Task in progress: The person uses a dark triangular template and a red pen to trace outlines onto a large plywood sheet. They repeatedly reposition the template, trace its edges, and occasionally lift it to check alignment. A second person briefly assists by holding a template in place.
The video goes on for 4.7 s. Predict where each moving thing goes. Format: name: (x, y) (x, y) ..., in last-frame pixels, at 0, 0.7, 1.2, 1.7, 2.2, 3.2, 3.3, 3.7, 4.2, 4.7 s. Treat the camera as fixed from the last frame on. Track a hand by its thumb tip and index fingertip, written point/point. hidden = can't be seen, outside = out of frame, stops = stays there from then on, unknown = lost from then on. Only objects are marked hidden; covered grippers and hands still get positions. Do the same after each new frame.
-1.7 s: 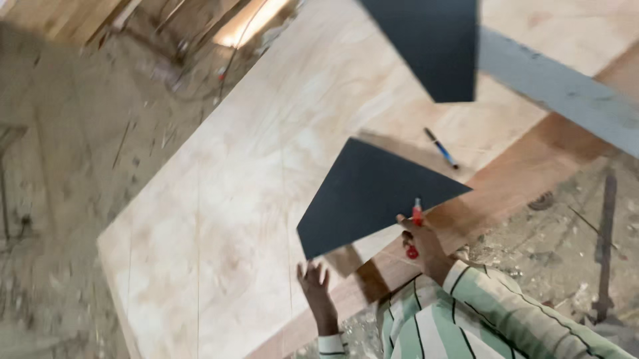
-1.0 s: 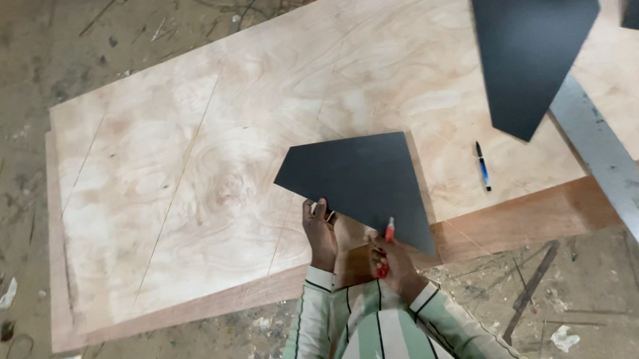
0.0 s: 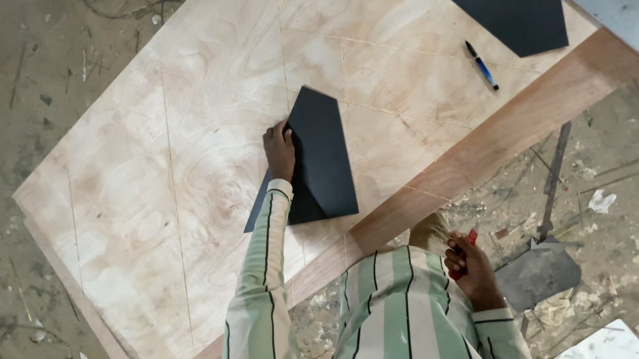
small dark four-sided laminate piece: (313, 165) (320, 170) (315, 170) (315, 173) (306, 176) (299, 147) stops
red utility knife: (466, 247) (471, 268) (466, 252) (462, 264) (488, 269) (538, 292) (534, 285) (504, 270) (548, 197) outside
left hand: (292, 126)/(286, 114) (302, 129)/(297, 113) (311, 128)/(299, 107) (320, 154)/(295, 107) (313, 153)/(289, 121) (463, 210)/(440, 184) (477, 232)/(454, 204) (525, 270)/(506, 261) (565, 196)/(553, 195) outside
right hand: (459, 232)/(455, 237) (471, 253)/(463, 251) (464, 240)/(456, 239) (459, 251)/(453, 248) (489, 256)/(483, 259) (535, 285)/(526, 287) (531, 279)/(523, 280) (497, 283)/(494, 267) (582, 252)/(569, 230) outside

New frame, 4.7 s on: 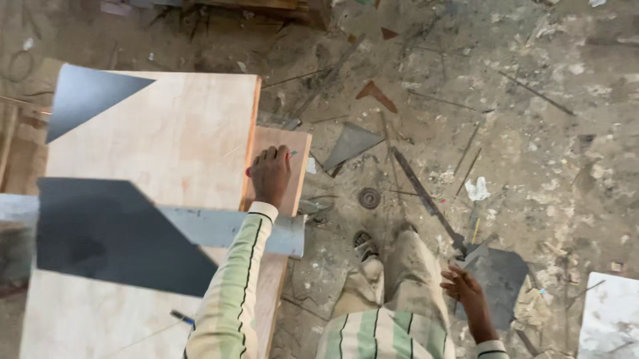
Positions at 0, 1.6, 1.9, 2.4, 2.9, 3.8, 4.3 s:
red utility knife: (272, 162) hidden (294, 165) outside outside outside outside
brown triangular laminate piece with gray back: (350, 143) (357, 173) (427, 132) (340, 254) outside outside outside
left hand: (293, 149)/(288, 147) (297, 145)/(295, 130) (323, 172)/(325, 153) outside/(291, 334) outside outside outside
right hand: (448, 261)/(440, 256) (366, 154)/(370, 154) (424, 157)/(427, 156) (401, 261)/(402, 260) (272, 342)/(266, 331) outside outside

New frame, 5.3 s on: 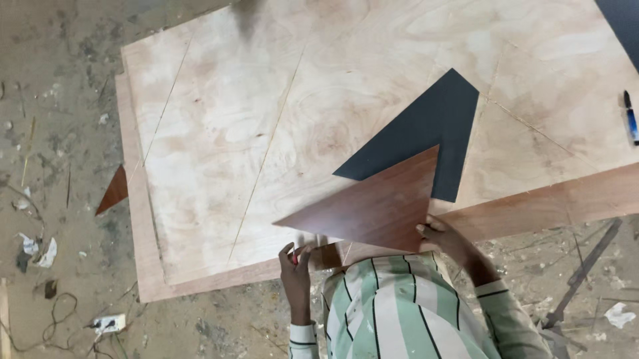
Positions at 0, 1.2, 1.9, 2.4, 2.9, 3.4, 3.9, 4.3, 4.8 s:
small dark four-sided laminate piece: (424, 127) (417, 145) (436, 133) stops
red utility knife: (295, 259) (275, 219) (355, 148) (390, 138) stops
brown triangular laminate piece with gray back: (379, 206) (318, 211) (378, 175) (383, 183) (381, 178) stops
left hand: (307, 244)/(294, 241) (287, 201)/(292, 203) (370, 148)/(363, 143) (403, 148)/(394, 110) (405, 149)/(399, 113) stops
right hand: (416, 225)/(410, 211) (441, 215)/(437, 194) (401, 251)/(399, 259) (401, 260)/(396, 267) (397, 259)/(394, 267) (394, 257)/(392, 267) (398, 256)/(395, 267) stops

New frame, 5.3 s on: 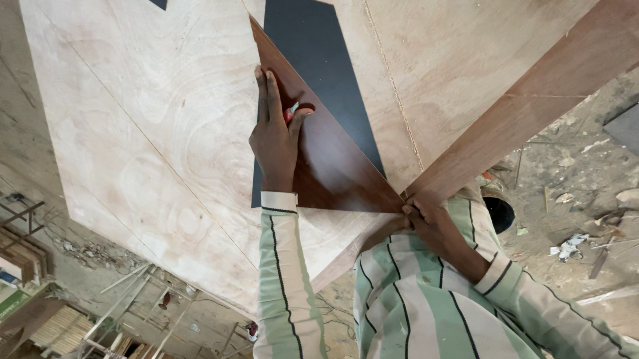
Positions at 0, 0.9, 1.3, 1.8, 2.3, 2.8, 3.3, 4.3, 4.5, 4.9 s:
red utility knife: (290, 114) (287, 115) (287, 116) (287, 115) (290, 150) (386, 150) (381, 116) (413, 190) (416, 185) (305, 43)
brown triangular laminate piece with gray back: (319, 155) (316, 152) (318, 153) (318, 154) (322, 166) (308, 184) (320, 152) (324, 160) (327, 158) (321, 152)
left hand: (312, 110)/(267, 71) (311, 113)/(266, 72) (310, 111)/(265, 73) (310, 111)/(265, 71) (306, 138)/(284, 109) (355, 154)/(304, 109) (356, 147)/(299, 82) (350, 159)/(291, 88) (350, 160)/(292, 89) (356, 145)/(296, 76)
right hand: (404, 206)/(408, 217) (404, 208)/(408, 218) (403, 210)/(407, 218) (402, 212)/(407, 210) (414, 227)/(415, 201) (393, 168)/(387, 164) (390, 133)/(380, 122) (412, 198)/(416, 181) (409, 196)/(416, 179) (309, 56)/(323, 42)

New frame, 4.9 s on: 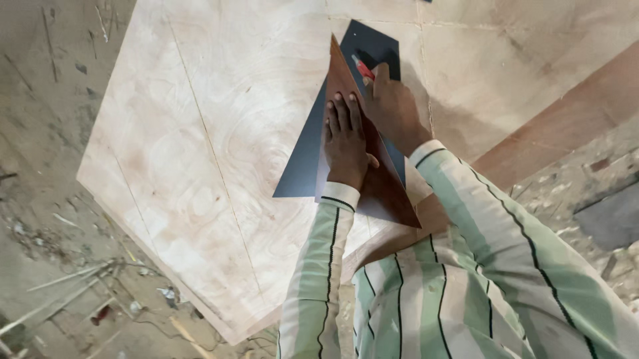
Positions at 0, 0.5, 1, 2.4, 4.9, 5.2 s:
red utility knife: (364, 71) (360, 58) (362, 74) (360, 54) (420, 211) (384, 88)
left hand: (377, 165)/(346, 96) (381, 141)/(356, 88) (382, 145)/(349, 75) (372, 102)/(352, 55) unknown
right hand: (365, 80)/(378, 73) (358, 69)/(368, 61) (363, 83)/(370, 77) (356, 61)/(372, 55) (424, 221)/(432, 219) (382, 99)/(393, 96)

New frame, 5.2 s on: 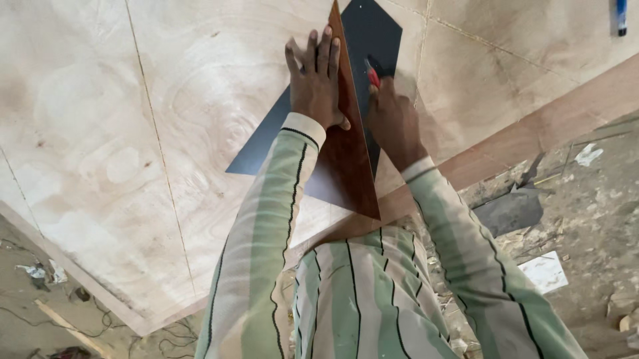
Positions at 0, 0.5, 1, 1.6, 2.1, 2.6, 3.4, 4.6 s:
red utility knife: (372, 76) (353, 33) (353, 31) (362, 71) (378, 175) (385, 206) (391, 67) (386, 65)
left hand: (350, 126)/(335, 32) (354, 126)/(339, 36) (353, 127)/(341, 37) (355, 126)/(342, 49) unknown
right hand: (368, 86)/(378, 86) (346, 45)/(364, 48) (343, 41)/(363, 48) (354, 96)/(371, 90) (370, 191)/(385, 191) (387, 215)/(395, 212) (366, 72)/(392, 63) (375, 64)/(397, 58)

